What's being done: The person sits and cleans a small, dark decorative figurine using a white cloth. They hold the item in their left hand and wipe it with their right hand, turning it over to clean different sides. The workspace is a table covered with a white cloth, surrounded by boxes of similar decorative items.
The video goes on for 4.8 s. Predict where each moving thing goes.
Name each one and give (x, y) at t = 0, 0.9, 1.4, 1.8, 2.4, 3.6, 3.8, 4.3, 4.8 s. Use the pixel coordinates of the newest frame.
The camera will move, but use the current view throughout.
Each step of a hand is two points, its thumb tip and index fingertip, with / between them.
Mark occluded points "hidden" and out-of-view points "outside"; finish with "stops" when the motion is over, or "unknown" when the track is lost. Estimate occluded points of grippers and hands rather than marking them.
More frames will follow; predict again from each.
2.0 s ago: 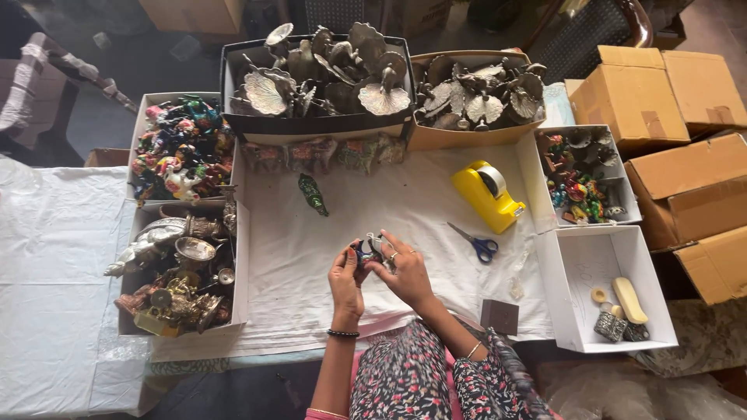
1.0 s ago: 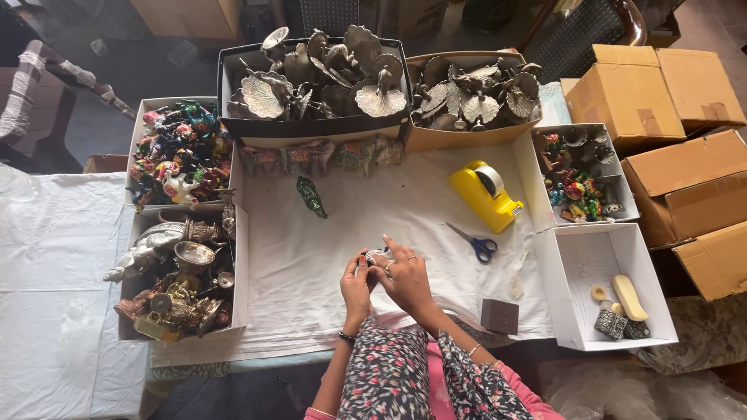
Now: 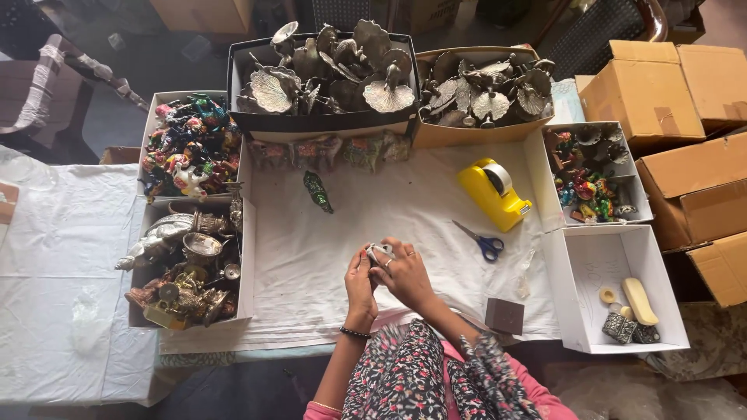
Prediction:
small dark painted animal figurine: (373, 266) (389, 257) (380, 274) (392, 270) (400, 257) (392, 249) (390, 258) (374, 249) (400, 250)
small white cleaning cloth: (378, 251) (384, 254) (388, 256) (390, 263) hidden (389, 235) (385, 236) (374, 240) (411, 255)
left hand: (364, 254)/(370, 246) (384, 260)/(365, 236) (383, 258)/(385, 262) (398, 260)/(400, 276) (389, 241)/(383, 222) (373, 218)/(372, 211) (376, 226)/(394, 206) (340, 232)/(353, 208) (370, 235)/(390, 222)
right hand: (376, 270)/(374, 250) (397, 264)/(385, 265) (399, 269)/(396, 248) (399, 279)/(396, 260) (387, 272)/(408, 282) (402, 235)/(383, 233) (394, 234)/(382, 216) (388, 244)/(374, 229) (415, 228)/(395, 238)

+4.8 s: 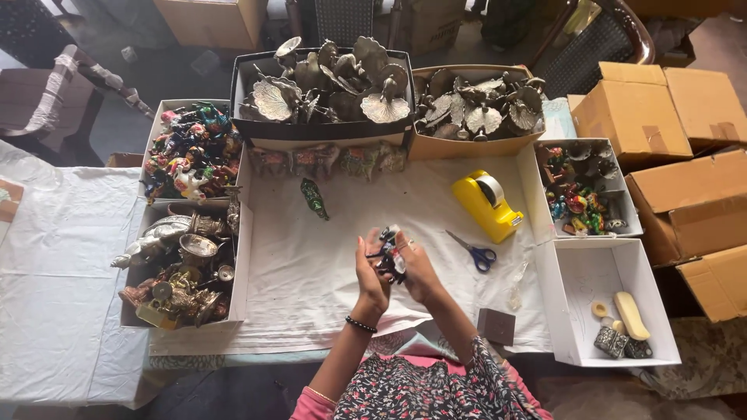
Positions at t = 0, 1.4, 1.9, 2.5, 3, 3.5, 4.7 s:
small dark painted animal figurine: (388, 255) (390, 257) (379, 273) (354, 261) (355, 273) (360, 273) (358, 244)
small white cleaning cloth: (398, 260) (392, 250) (415, 249) (348, 264) (359, 279) (363, 280) (359, 218)
left hand: (358, 240)/(379, 228) (380, 236)/(393, 235) (358, 256)/(380, 248) (333, 251)/(363, 246) (329, 265)/(356, 256) (334, 263)/(366, 254) (341, 222)/(364, 211)
right hand: (402, 234)/(383, 244) (401, 249)/(395, 236) (416, 243)/(409, 237) (395, 252)/(396, 240) (369, 268)/(376, 263) (364, 273)/(368, 254) (365, 204)/(375, 183)

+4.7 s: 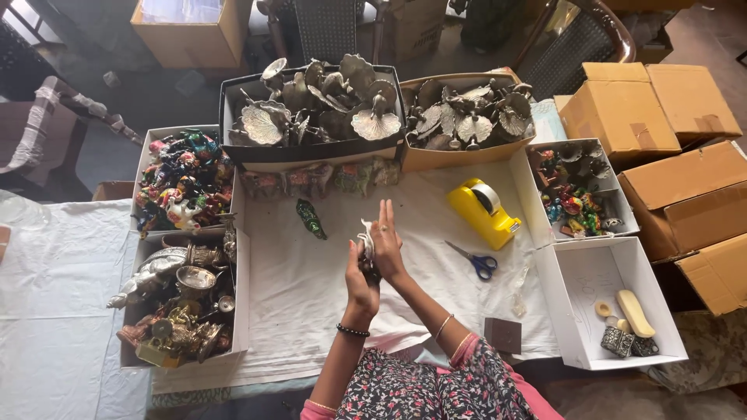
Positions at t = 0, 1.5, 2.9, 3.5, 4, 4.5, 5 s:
small dark painted animal figurine: (369, 266) hidden hidden (372, 270) (380, 278) (380, 288) (373, 287)
small white cleaning cloth: (368, 239) (357, 281) (361, 272) (381, 278) (381, 257) (412, 262) (380, 265)
left hand: (350, 244)/(373, 231) (352, 269)/(380, 255) (342, 260)/(372, 245) (360, 255)/(395, 243) (350, 252)/(387, 237) (352, 260)/(388, 250) (352, 254)/(387, 248)
right hand: (373, 226)/(382, 203) (361, 257)/(361, 247) (365, 292)/(355, 275) (374, 245)/(372, 221) (382, 239)/(380, 220) (409, 239)/(407, 239) (373, 276)/(369, 264)

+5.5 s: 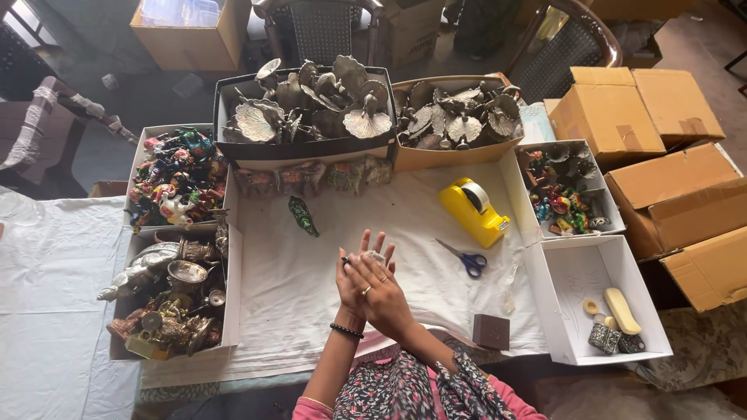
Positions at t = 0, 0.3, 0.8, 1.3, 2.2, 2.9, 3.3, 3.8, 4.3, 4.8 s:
small dark painted animal figurine: (364, 273) (367, 270) (373, 265) (380, 271) (375, 285) (353, 281) (372, 274) (370, 281) (364, 277) (390, 290)
small white cleaning cloth: (375, 258) (384, 235) (384, 243) (384, 251) (378, 261) (357, 267) (361, 267) (368, 266) (374, 265) hidden
left hand: (339, 249)/(369, 230) (349, 249)/(383, 231) (354, 253)/(373, 247) (361, 259)/(371, 243) (364, 265)/(370, 256) (344, 260)/(362, 260) (363, 267)/(370, 267) (357, 268)/(365, 274) (360, 262)/(369, 285) (377, 267)/(381, 288)
right hand: (358, 290)/(348, 263) (349, 266)/(343, 237) (375, 258)/(372, 250) (397, 251)/(391, 240) (377, 270)/(373, 255) (356, 295)/(348, 263) (375, 270)/(379, 261) (369, 288)/(367, 266) (373, 280)/(379, 250) (386, 267)/(391, 281)

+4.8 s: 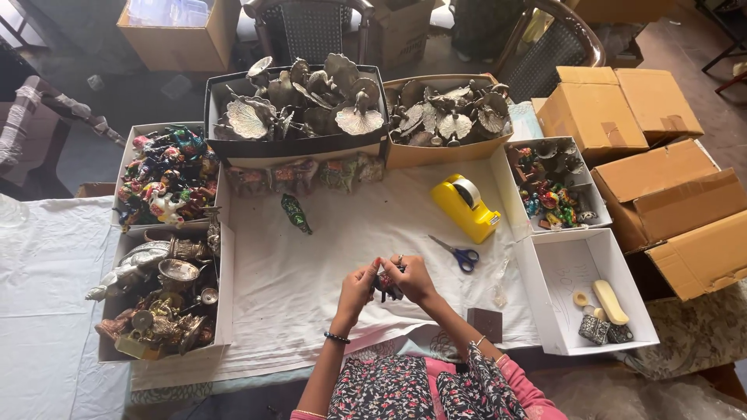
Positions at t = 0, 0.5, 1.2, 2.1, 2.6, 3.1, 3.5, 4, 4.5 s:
small dark painted animal figurine: (388, 283) (374, 277) (367, 266) (362, 263) (359, 267) (356, 258) (353, 242) (354, 235) (358, 245)
small white cleaning cloth: hidden hidden (383, 295) (378, 288) (370, 275) (361, 263) (358, 232) (368, 231) (364, 249)
left hand: (375, 261)/(379, 282) (362, 261)/(367, 284) (379, 265)/(371, 252) (376, 266)/(376, 253) (348, 256)/(368, 250) (344, 249)/(362, 243) (343, 229)/(363, 223) (340, 224)/(361, 215) (345, 244)/(369, 231)
right hand: (384, 261)/(388, 274) (370, 285)/(367, 258) (383, 256)/(381, 249) (423, 386)/(418, 364) (378, 275)/(367, 264) (368, 276)/(359, 267) (367, 251)/(355, 239) (379, 255)/(364, 238) (359, 275)/(349, 255)

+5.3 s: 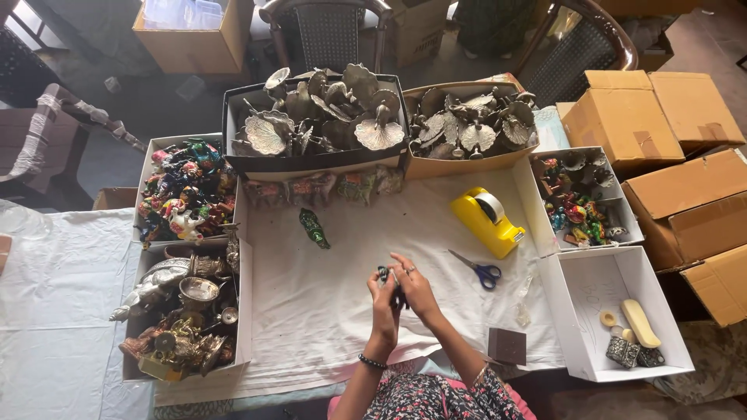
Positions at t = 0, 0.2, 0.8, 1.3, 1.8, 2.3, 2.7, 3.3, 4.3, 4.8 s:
small dark painted animal figurine: (392, 289) (394, 289) (380, 292) (369, 294) (369, 293) (368, 288) (383, 286) (364, 284) (374, 294) (372, 297)
left hand: (386, 279)/(386, 271) (388, 278)/(394, 276) (361, 276)/(386, 260) (358, 283)/(381, 272) (360, 294)/(380, 298) (356, 276)/(385, 268) (366, 278)/(387, 279) (347, 263)/(374, 249) (357, 264)/(372, 266) (358, 267)/(377, 270)
right hand: (397, 267)/(393, 252) (400, 277)/(397, 266) (369, 287)/(361, 267) (367, 283)/(360, 265) (370, 281)/(371, 258) (371, 278)/(375, 256) (385, 257)/(384, 237) (374, 270)/(368, 248) (382, 288)/(375, 276) (391, 307)/(366, 279)

